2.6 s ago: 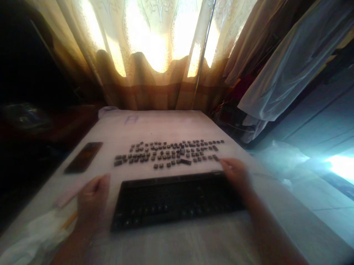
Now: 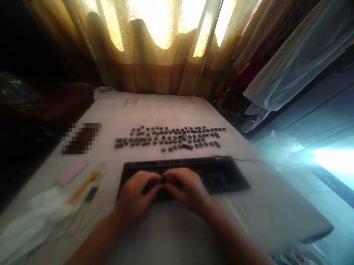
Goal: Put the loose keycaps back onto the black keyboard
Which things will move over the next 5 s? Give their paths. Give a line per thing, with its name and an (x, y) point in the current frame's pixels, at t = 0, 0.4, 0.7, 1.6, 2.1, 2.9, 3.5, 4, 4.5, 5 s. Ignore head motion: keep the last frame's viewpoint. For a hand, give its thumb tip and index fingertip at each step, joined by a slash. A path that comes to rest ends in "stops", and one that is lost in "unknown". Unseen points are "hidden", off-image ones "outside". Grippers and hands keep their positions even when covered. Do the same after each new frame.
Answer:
small black keycap: (163, 180) (180, 171) (179, 180) (177, 187) stops
left hand: (158, 184)/(159, 181) (149, 176)/(149, 171) (138, 169)/(138, 166) (140, 170)/(142, 168) (140, 170)/(142, 168) (142, 171)/(144, 169) (141, 171)/(142, 168) (136, 168)/(137, 166) (129, 165)/(130, 163) (128, 164)/(130, 163)
right hand: (166, 183)/(163, 179) (179, 173)/(178, 169) (181, 184)/(180, 182) (179, 189)/(178, 189) (179, 189)/(175, 186) (178, 189)/(173, 188) (192, 167)/(187, 167) (203, 156)/(198, 155) (196, 161)/(190, 161) (184, 156)/(179, 156)

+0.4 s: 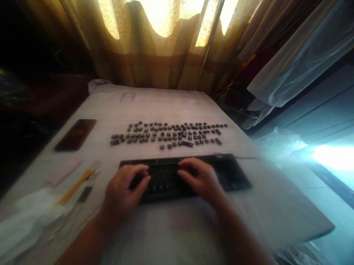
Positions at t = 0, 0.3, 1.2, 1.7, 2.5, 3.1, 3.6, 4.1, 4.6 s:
small black keycap: (179, 170) (178, 179) (176, 186) stops
left hand: (146, 176)/(146, 170) (134, 168)/(135, 165) (136, 170)/(138, 167) (136, 169)/(139, 167) (138, 170)/(140, 168) (137, 170)/(138, 167) (133, 167)/(134, 164) (125, 163)/(126, 161) (124, 162)/(126, 161)
right hand: (178, 172)/(177, 168) (180, 183)/(179, 182) (178, 188)/(177, 188) (177, 189)/(173, 185) (177, 188)/(171, 187) (192, 166)/(186, 166) (204, 154)/(199, 153) (196, 159)/(190, 159) (184, 154)/(178, 154)

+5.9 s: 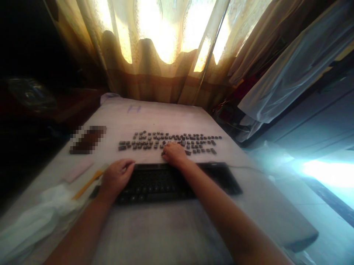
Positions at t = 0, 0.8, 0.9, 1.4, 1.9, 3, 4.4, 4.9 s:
small black keycap: (163, 155) (181, 186) stops
left hand: (132, 164)/(133, 164) (133, 165)/(133, 164) (133, 165)/(133, 164) (133, 165)/(133, 164) (133, 165)/(134, 164) (173, 201)/(180, 191) (173, 196)/(179, 190) (173, 196)/(178, 192)
right hand: (164, 155)/(164, 154) (183, 189)/(180, 187) (182, 190)/(180, 187) (181, 190)/(177, 187) (182, 190)/(180, 189) (182, 190)/(179, 189) stops

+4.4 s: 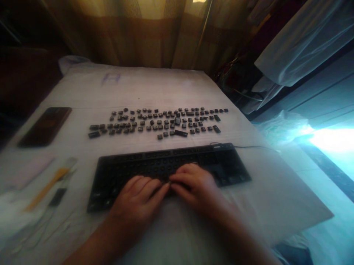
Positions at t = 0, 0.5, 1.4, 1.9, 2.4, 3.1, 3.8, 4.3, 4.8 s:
black keyboard: (172, 174) (172, 174) (172, 174) (172, 174) (172, 174) (157, 173) (154, 176) stops
left hand: (159, 198)/(168, 188) (160, 198)/(168, 189) (160, 197)/(168, 188) (160, 196)/(168, 188) (155, 196)/(168, 188) (136, 203)/(150, 193) (120, 194)/(129, 184) (124, 198)/(131, 189) (119, 188)/(126, 180)
right hand: (175, 183)/(169, 180) (174, 183)/(168, 182) (184, 171)/(175, 172) (189, 163)/(181, 164) (239, 148)/(242, 142) (218, 148)/(214, 147) (224, 149)/(215, 149) (226, 151)/(217, 150) (229, 153)/(221, 150)

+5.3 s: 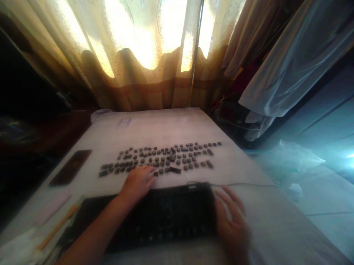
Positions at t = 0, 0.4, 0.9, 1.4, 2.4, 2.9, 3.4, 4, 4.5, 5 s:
small black keycap: (156, 174) (151, 180) (150, 185) (149, 186) (146, 239) (152, 240) (151, 242) (150, 225) (148, 227) (146, 227)
left hand: (152, 177)/(155, 171) (148, 180)/(150, 181) (145, 185)/(149, 184) (147, 187)/(148, 187) (140, 249)/(140, 253) (148, 253)/(154, 243) (146, 256)/(154, 247) (128, 236)/(136, 229) (135, 244)/(145, 231) (135, 244)/(145, 230)
right hand: (218, 201)/(214, 193) (225, 197)/(220, 190) (223, 199)/(218, 191) (220, 199)/(213, 192) (150, 246)/(146, 238) (154, 248)/(149, 241) (156, 246)/(150, 240) (152, 229)/(149, 225) (150, 228)/(147, 225) (149, 227)/(145, 224)

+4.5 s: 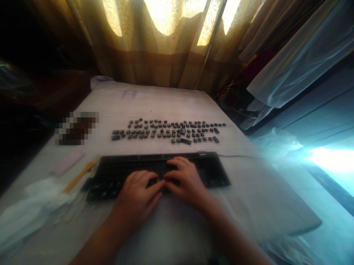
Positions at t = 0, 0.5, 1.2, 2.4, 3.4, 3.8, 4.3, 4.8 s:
left hand: (157, 190)/(164, 182) (158, 190)/(164, 182) (158, 189)/(165, 182) (159, 192)/(166, 181) (154, 185)/(155, 180) (137, 173)/(139, 168) (154, 190)/(164, 182) (154, 190)/(164, 182)
right hand: (166, 182)/(164, 179) (165, 181)/(162, 178) (172, 186)/(165, 180) (170, 188)/(166, 180) (170, 181)/(167, 178) (168, 182)/(165, 180) (167, 181)/(165, 180) (171, 184)/(165, 179)

